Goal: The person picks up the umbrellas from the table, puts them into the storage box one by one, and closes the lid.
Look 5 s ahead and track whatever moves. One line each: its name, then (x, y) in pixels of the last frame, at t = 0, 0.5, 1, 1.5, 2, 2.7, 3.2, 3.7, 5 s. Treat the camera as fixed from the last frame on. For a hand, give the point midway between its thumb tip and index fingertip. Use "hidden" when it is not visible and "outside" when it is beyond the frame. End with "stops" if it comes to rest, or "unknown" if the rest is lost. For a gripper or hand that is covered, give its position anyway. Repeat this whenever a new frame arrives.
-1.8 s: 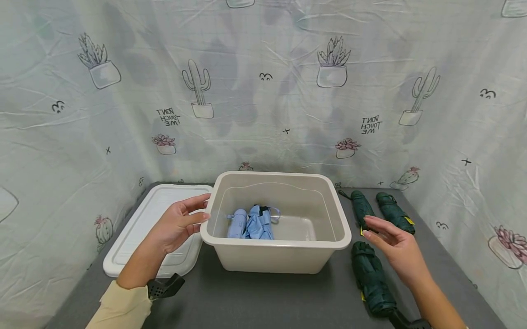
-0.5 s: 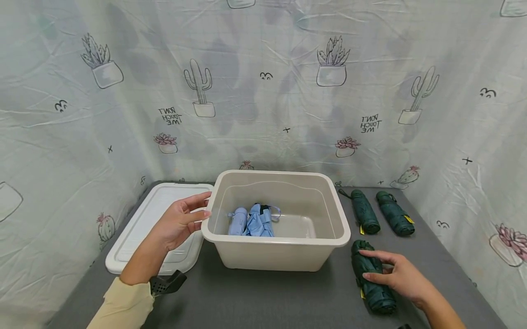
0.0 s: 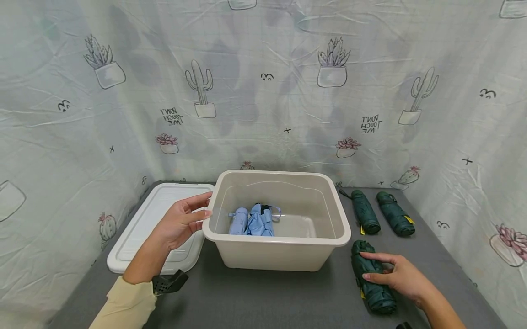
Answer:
dark green folded umbrella: (373, 276) (373, 276) (373, 276) (373, 276) (373, 276) (371, 276) (368, 265) (370, 249) (354, 207)
right hand: (361, 267) (360, 267) (359, 267) (359, 267) (357, 267) (356, 266) (358, 254) (361, 235) (344, 192)

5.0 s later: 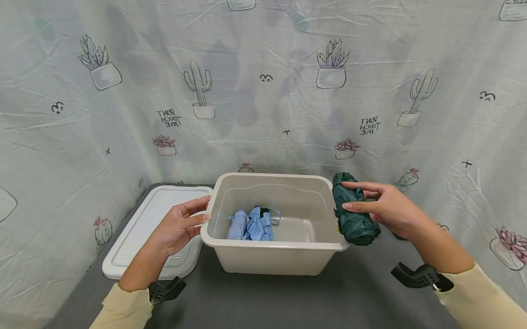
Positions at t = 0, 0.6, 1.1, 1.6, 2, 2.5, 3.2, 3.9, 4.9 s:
dark green folded umbrella: (355, 209) (326, 201) (305, 201) (293, 209) (286, 215) (285, 224) stops
right hand: (344, 195) (315, 187) (293, 189) (279, 198) (272, 207) (272, 219) (272, 218) (272, 200) (323, 175)

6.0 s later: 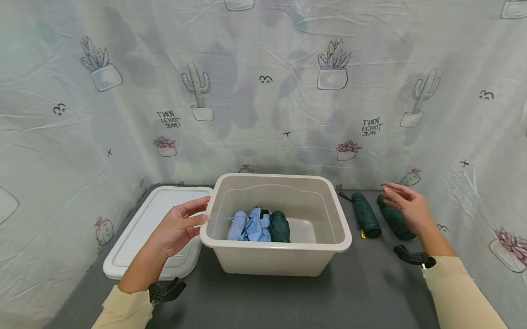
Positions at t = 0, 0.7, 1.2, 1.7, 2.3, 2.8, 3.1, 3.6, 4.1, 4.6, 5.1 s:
right hand: (384, 188) (393, 201) (387, 208) (386, 212) stops

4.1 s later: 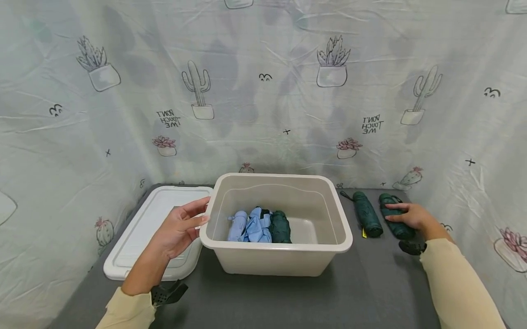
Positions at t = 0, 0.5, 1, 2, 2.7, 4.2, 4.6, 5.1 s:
dark green folded umbrella: (397, 217) (397, 218) (396, 219) (385, 215) (373, 209) (313, 205) (304, 211) (298, 217)
right hand: (387, 213) (388, 214) (387, 215) (376, 210) (364, 200) (301, 196) (290, 203) (284, 212)

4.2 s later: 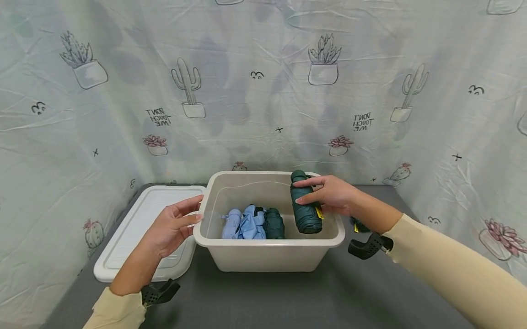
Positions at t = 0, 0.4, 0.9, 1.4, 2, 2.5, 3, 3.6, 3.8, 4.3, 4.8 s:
dark green folded umbrella: (306, 202) (298, 208) (292, 214) (288, 220) (295, 227) stops
right hand: (294, 194) (284, 200) (278, 209) (276, 219) (279, 212) (288, 201) (294, 192) (310, 181) (315, 178) (330, 171) (344, 173)

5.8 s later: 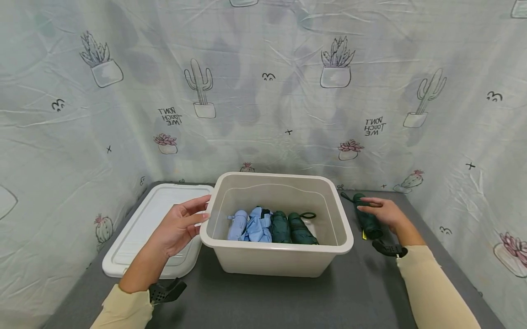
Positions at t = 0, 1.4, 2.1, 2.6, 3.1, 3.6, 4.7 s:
right hand: (359, 204) (359, 211) (359, 211) (358, 210) (359, 210) (358, 210) (355, 216)

